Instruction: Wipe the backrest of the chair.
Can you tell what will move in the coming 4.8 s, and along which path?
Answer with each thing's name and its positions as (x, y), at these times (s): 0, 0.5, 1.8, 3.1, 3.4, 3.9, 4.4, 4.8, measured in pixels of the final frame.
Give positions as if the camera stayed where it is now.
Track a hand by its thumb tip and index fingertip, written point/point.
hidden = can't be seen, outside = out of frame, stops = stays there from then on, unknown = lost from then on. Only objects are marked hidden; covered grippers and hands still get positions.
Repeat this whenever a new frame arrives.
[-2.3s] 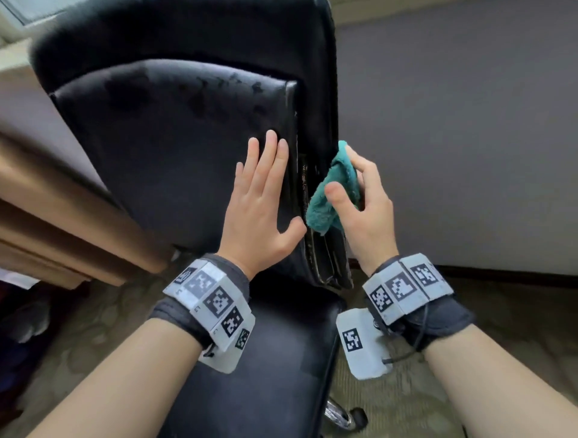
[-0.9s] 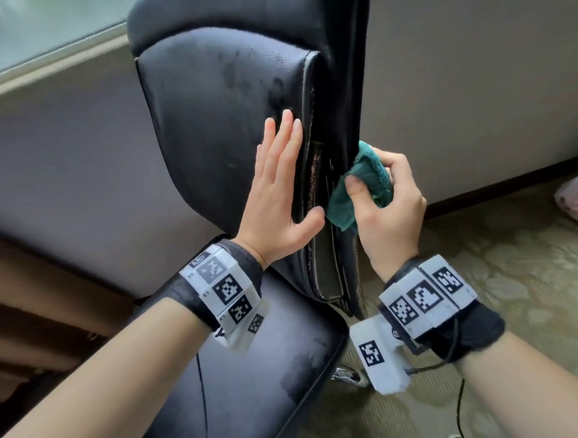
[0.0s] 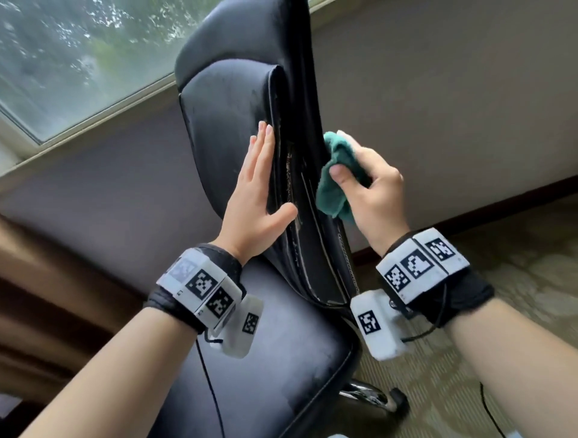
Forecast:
teal cleaning cloth: (337, 178) (326, 174) (320, 144) (322, 123) (331, 116) (308, 116) (324, 174) (324, 175)
left hand: (292, 201)/(269, 132) (290, 181)/(270, 113) (291, 183)/(272, 113) (297, 177)/(280, 108) (308, 166)/(289, 99) (282, 154)/(271, 97) (289, 158)/(270, 102) (290, 160)/(268, 106)
right hand: (330, 166)/(337, 133) (321, 164)/(326, 141) (314, 130)/(319, 101) (322, 116)/(331, 79) (332, 105)/(339, 69) (307, 109)/(309, 81) (325, 172)/(327, 149) (326, 173)/(331, 149)

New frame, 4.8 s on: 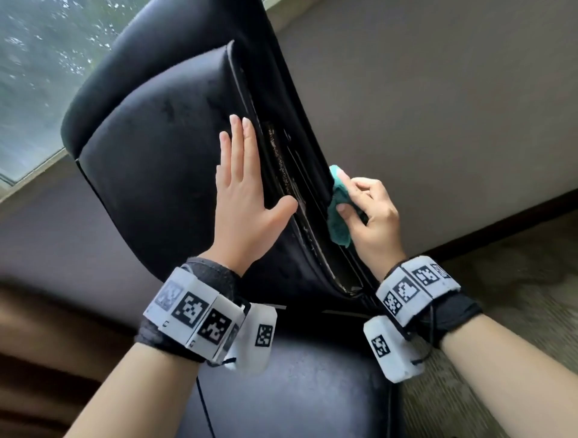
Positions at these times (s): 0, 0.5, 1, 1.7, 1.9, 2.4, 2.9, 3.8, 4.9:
teal cleaning cloth: (340, 208) (348, 229) (336, 201) (358, 243) (371, 271) (374, 275) (375, 277) (387, 275) (382, 286)
left hand: (286, 196)/(245, 121) (296, 197)/(241, 143) (307, 210)/(247, 157) (308, 211)/(248, 159) (309, 209)/(248, 168) (324, 245)/(264, 216) (324, 245)/(265, 215) (321, 248)/(261, 217) (335, 265)/(275, 242)
right hand: (342, 204)/(345, 170) (350, 231)/(351, 200) (337, 199)/(338, 164) (361, 244)/(359, 211) (373, 270)/(370, 240) (376, 269)/(371, 242) (376, 273)/(373, 245) (392, 272)/(386, 246) (386, 286)/(386, 263)

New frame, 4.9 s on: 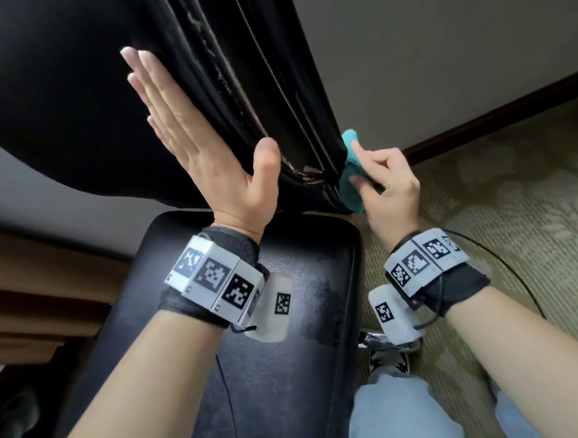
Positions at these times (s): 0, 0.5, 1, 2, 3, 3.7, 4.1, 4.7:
teal cleaning cloth: (351, 173) (388, 212) (370, 220) (368, 219) (373, 226) (348, 198) (344, 194) (352, 201)
right hand: (358, 174)/(359, 141) (388, 208)/(394, 182) (368, 213)/(374, 190) (364, 211)/(366, 184) (368, 211)/(366, 196) (336, 191)/(354, 167) (333, 182)/(352, 165) (337, 199)/(356, 177)

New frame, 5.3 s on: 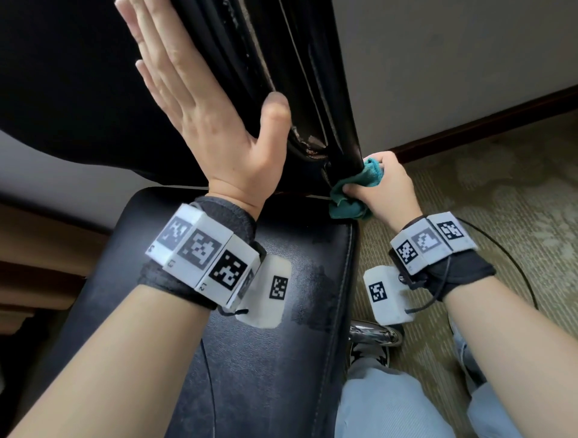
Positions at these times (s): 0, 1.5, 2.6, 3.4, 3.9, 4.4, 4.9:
teal cleaning cloth: (354, 190) (347, 183) (353, 182) (346, 193) (343, 183) (357, 203) (328, 191)
left hand: (278, 87)/(179, 29) (283, 93)/(183, 28) (281, 92)/(178, 20) (277, 96)/(178, 22) (277, 100)/(174, 20) (274, 104)/(177, 23) (273, 89)/(173, 23)
right hand: (344, 185)/(365, 163) (330, 173)/(349, 147) (330, 168)/(353, 163) (330, 174)/(355, 170) (320, 164)/(364, 157) (335, 190)/(356, 191) (313, 172)/(361, 176)

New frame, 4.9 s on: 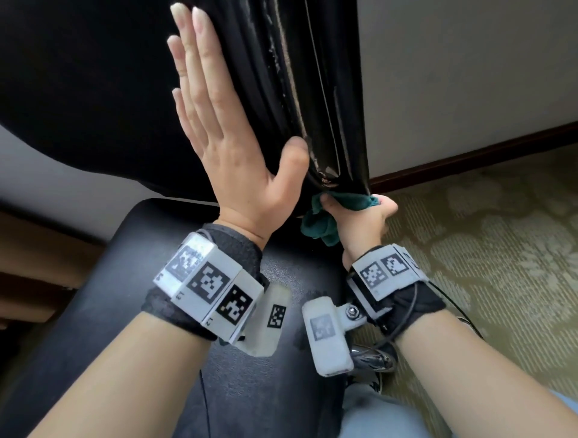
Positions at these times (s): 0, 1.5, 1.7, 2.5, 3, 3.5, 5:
teal cleaning cloth: (332, 214) (336, 263) (343, 250) (349, 229) (343, 227) (337, 221) (375, 228)
left hand: (300, 123)/(209, 57) (301, 245)/(297, 247) (322, 239)/(312, 247) (347, 211)/(311, 205) (372, 240)/(329, 212) (347, 217)/(330, 221) (305, 207)/(266, 206)
right hand: (319, 195)/(364, 201) (353, 254)/(350, 237) (358, 237)/(365, 223) (373, 202)/(382, 188) (385, 191)/(362, 185) (389, 193)/(362, 187) (375, 222)/(377, 211)

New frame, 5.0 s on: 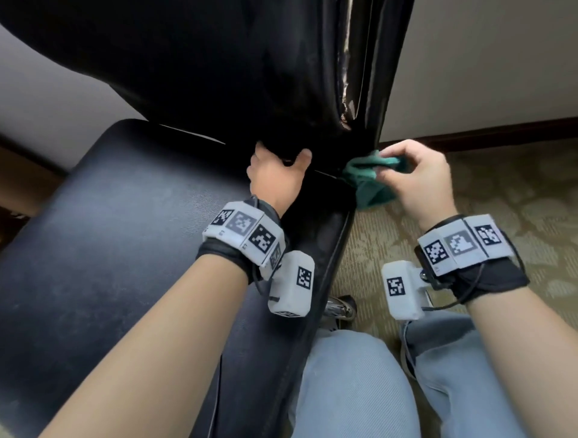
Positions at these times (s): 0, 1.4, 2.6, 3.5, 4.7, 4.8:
teal cleaning cloth: (372, 176) (340, 171) (342, 169) (349, 173) (336, 183) (341, 181)
left hand: (307, 146)/(264, 143) (303, 140)/(261, 134) (306, 120)/(197, 89) (317, 128)/(207, 89) (312, 133)/(209, 90) (310, 134)/(208, 91)
right hand: (373, 170)/(379, 158) (325, 145)/(351, 166) (339, 155)/(360, 170) (339, 171)/(356, 187) (337, 173)/(347, 170) (342, 168)/(352, 174)

